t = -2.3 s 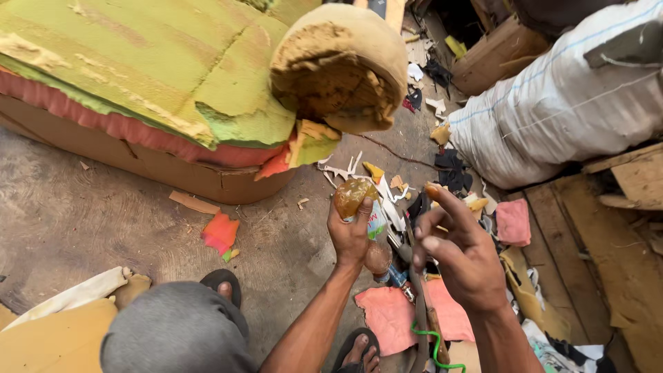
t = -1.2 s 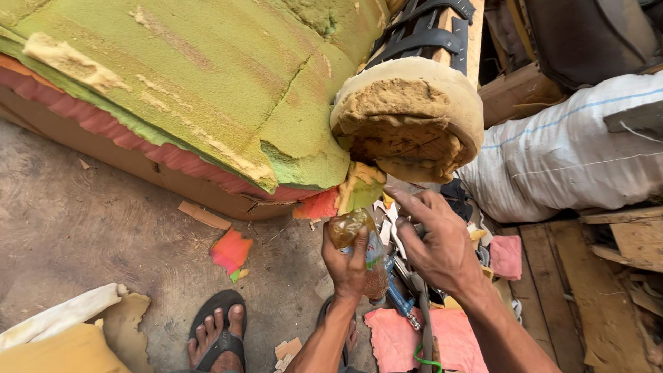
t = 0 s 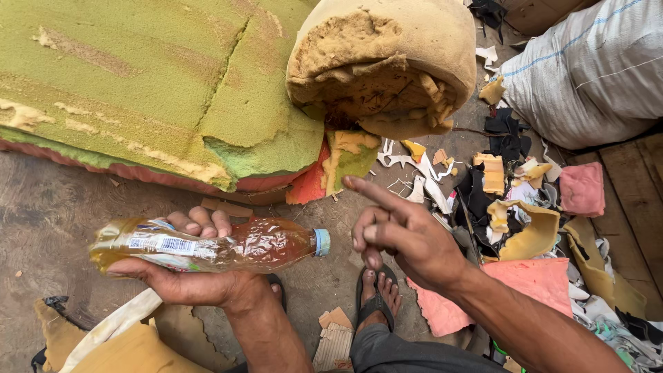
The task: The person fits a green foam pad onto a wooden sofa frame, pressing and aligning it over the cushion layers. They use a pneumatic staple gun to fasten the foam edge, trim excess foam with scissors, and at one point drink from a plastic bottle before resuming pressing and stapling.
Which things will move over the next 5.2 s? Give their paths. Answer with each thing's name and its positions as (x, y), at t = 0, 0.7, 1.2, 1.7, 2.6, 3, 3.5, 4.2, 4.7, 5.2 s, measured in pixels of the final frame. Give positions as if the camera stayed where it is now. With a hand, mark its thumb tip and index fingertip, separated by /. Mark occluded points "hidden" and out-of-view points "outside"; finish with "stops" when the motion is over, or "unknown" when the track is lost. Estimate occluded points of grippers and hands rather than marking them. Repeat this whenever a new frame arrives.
plastic bottle of amber liquid: (207, 246) (193, 252) (198, 259) (185, 256) (190, 252) (186, 251) (171, 254) (173, 255) (186, 250) (182, 248)
left hand: (111, 275)/(164, 231) (86, 290)/(149, 240) (97, 289)/(155, 243) (96, 300)/(122, 241) (100, 295)/(146, 241) (92, 288)/(130, 237) (71, 291)/(90, 233) (68, 293)/(117, 238) (93, 286)/(135, 238) (91, 275)/(127, 232)
right hand: (370, 237)/(351, 185) (328, 199)/(322, 152) (365, 223)/(333, 192) (346, 288)/(317, 241) (345, 258)/(318, 207) (331, 281)/(310, 231) (318, 235)/(310, 184) (381, 217)/(347, 145) (335, 284)/(312, 230) (350, 250)/(327, 193)

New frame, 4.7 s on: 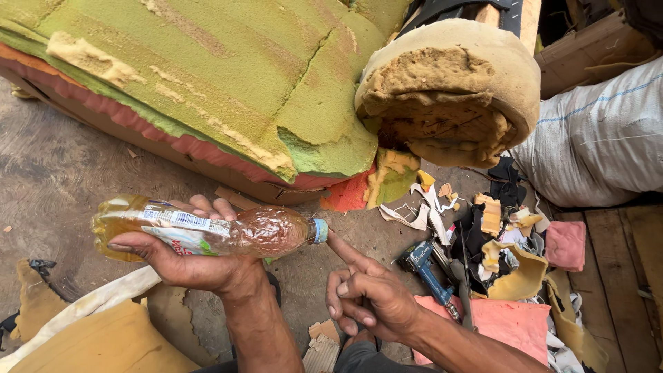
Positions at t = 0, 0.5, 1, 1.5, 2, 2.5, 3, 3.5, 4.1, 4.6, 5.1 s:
plastic bottle of amber liquid: (207, 230) (202, 227) (210, 224) (207, 224) (214, 224) (213, 228) (209, 228) (210, 228) (209, 228) (207, 228) (190, 235)
left hand: (111, 248)/(160, 208) (113, 236)/(150, 201) (121, 231)/(158, 195) (120, 240)/(185, 207) (117, 238)/(190, 212) (115, 246)/(179, 208) (116, 256)/(189, 219) (111, 254)/(191, 221) (110, 256)/(157, 203) (110, 251)/(162, 210) (89, 262)/(138, 215)
right hand: (348, 289)/(327, 234) (372, 258)/(351, 200) (344, 247)/(360, 181) (391, 213)/(380, 170) (374, 250)/(354, 203) (357, 305)/(332, 238) (360, 249)/(360, 193) (342, 250)/(328, 203) (363, 284)/(339, 226) (357, 254)/(350, 208) (333, 242)/(340, 189)

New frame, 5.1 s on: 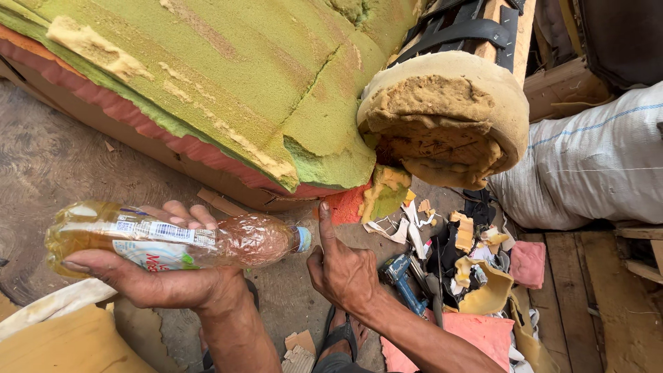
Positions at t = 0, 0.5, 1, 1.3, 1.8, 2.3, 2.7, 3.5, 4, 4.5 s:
plastic bottle of amber liquid: (178, 240) (197, 234) (198, 237) (184, 245) (206, 237) (206, 237) (217, 240) (516, 229) (422, 195) (430, 188)
left hand: (68, 265)/(122, 217) (85, 255)/(146, 204) (85, 257)/(151, 214) (83, 279)/(119, 217) (105, 263)/(198, 232) (96, 263)/(193, 232) (103, 258)/(196, 227) (360, 176)/(350, 167) (308, 158)/(326, 147) (308, 142)/(334, 127)
right hand: (317, 253)/(329, 201) (353, 255)/(350, 208) (347, 311)/(322, 247) (379, 284)/(352, 229) (380, 195)/(379, 160) (365, 225)/(362, 170) (372, 241)/(357, 198) (542, 260)/(558, 224) (407, 189)/(449, 174) (408, 183)/(454, 172)

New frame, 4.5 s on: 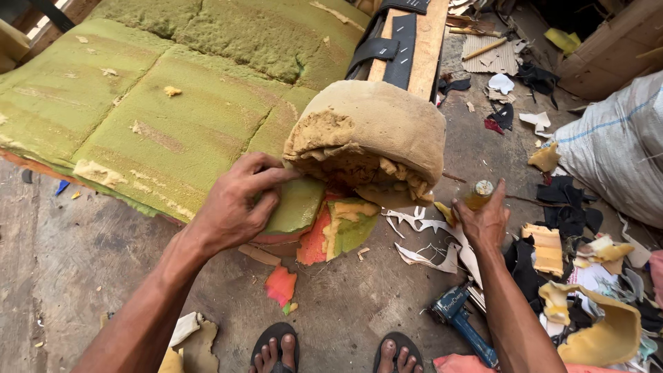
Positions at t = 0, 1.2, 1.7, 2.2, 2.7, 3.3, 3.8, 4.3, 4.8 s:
plastic bottle of amber liquid: (478, 199) (438, 208) (439, 214) (377, 307) (367, 293) stops
left hand: (274, 190)/(296, 171) (250, 217)/(238, 190) (257, 234)/(233, 202) (384, 319)/(372, 276) (314, 275)/(305, 248) (331, 245)/(304, 204) (339, 231)/(314, 197) (327, 226)/(313, 202) (322, 226)/(309, 205)
right hand: (449, 199)/(506, 174) (420, 199)/(443, 182) (425, 218)/(441, 207) (388, 314)/(393, 286) (388, 279)/(400, 243) (371, 226)/(365, 176) (355, 210)/(364, 174) (344, 254)/(363, 232) (365, 278)/(384, 245)

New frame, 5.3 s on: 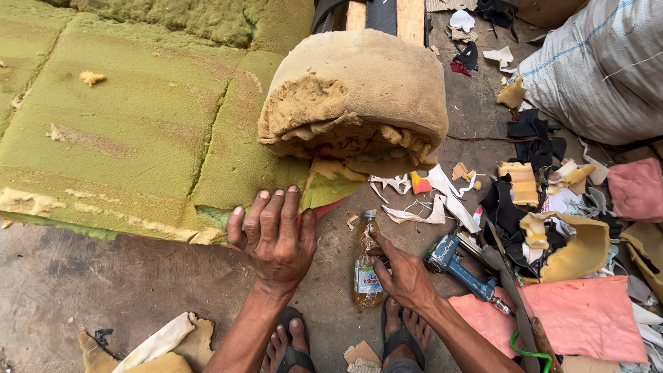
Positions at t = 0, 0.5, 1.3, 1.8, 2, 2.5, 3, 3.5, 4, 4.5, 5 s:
left hand: (308, 208)/(292, 189) (316, 204)/(305, 185) (312, 204)/(307, 179) (308, 198)/(308, 175) (310, 199)/(310, 176) (321, 202)/(304, 176) (337, 207)/(300, 168) (322, 236)/(293, 162) (298, 209)/(288, 168) (315, 216)/(291, 163) (177, 168)/(153, 129)
right hand: (375, 263)/(376, 233) (356, 299)/(348, 281) (366, 288)/(358, 268) (371, 279)/(361, 258) (369, 280)/(360, 258) (367, 289)/(360, 269) (364, 296)/(358, 276) (337, 221)/(336, 196) (331, 222)/(331, 197) (333, 213)/(331, 176) (325, 228)/(327, 192)

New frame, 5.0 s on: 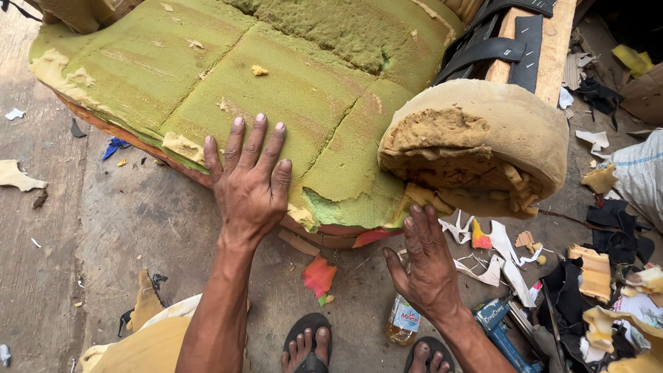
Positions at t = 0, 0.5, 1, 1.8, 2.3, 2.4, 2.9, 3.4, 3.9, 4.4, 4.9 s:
wooden sofa frame with green foam padding: (300, 104) (300, 104) (300, 104) (300, 104) (300, 104) (300, 104) (300, 104) (300, 104) (303, 111) (337, 93) (343, 92)
left hand: (291, 159)/(282, 123) (320, 229)/(309, 180) (332, 220)/(316, 167) (117, 19)/(93, 10) (121, 65)/(104, 54) (119, 54)/(101, 43) (111, 39)/(92, 24) (238, 60)/(228, 25) (262, 75)/(254, 56) (336, 131)/(326, 99) (391, 143)/(391, 103)
right hand: (389, 252)/(411, 218) (411, 275)/(446, 246) (409, 274)/(435, 241) (416, 273)/(430, 241) (225, 200)/(212, 131) (238, 200)/(225, 134) (268, 217)/(251, 158) (488, 121)/(540, 59) (483, 128)/(498, 98) (577, 81)/(578, 87) (589, 69)/(569, 62)

